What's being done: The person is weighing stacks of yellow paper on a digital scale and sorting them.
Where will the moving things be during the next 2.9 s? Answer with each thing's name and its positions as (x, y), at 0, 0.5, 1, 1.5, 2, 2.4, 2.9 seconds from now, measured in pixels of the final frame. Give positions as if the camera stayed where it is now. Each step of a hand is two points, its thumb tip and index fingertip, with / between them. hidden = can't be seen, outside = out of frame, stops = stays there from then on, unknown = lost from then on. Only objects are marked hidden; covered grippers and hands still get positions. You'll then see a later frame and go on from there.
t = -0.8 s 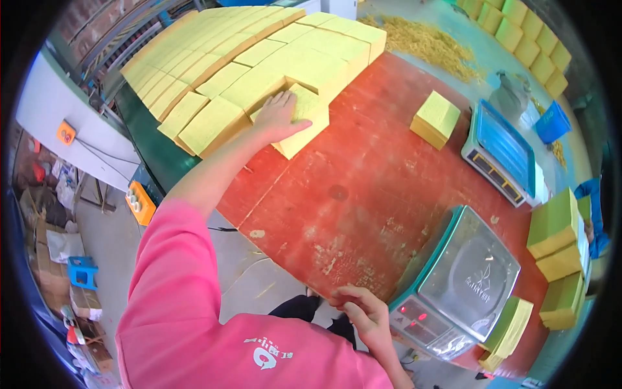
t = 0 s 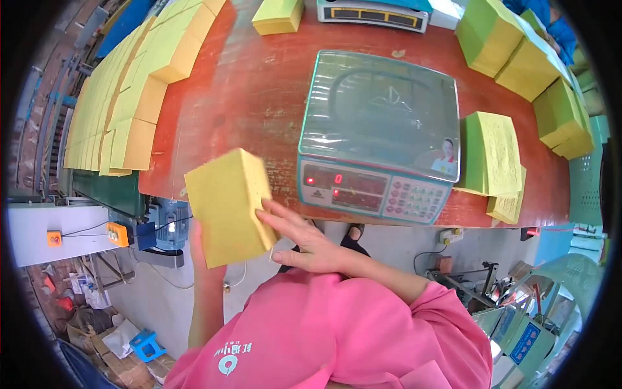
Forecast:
yellow paper stack: (230, 206) (411, 103) (403, 106) stops
yellow paper stack: (172, 54) (172, 54) (173, 59) (202, 79) (216, 182) (224, 201) (233, 182)
left hand: (210, 220)/(210, 194) (338, 110)/(382, 119) (184, 48)/(166, 44) (204, 95)/(205, 62) (195, 218)/(195, 205) (213, 227)/(220, 213) (193, 210)/(204, 187)
right hand: (278, 254)/(264, 211) (423, 139)/(428, 89) (250, 151)/(235, 124) (232, 149)/(225, 122) (237, 196)/(239, 160) (245, 221)/(247, 185) (296, 211)/(291, 179)

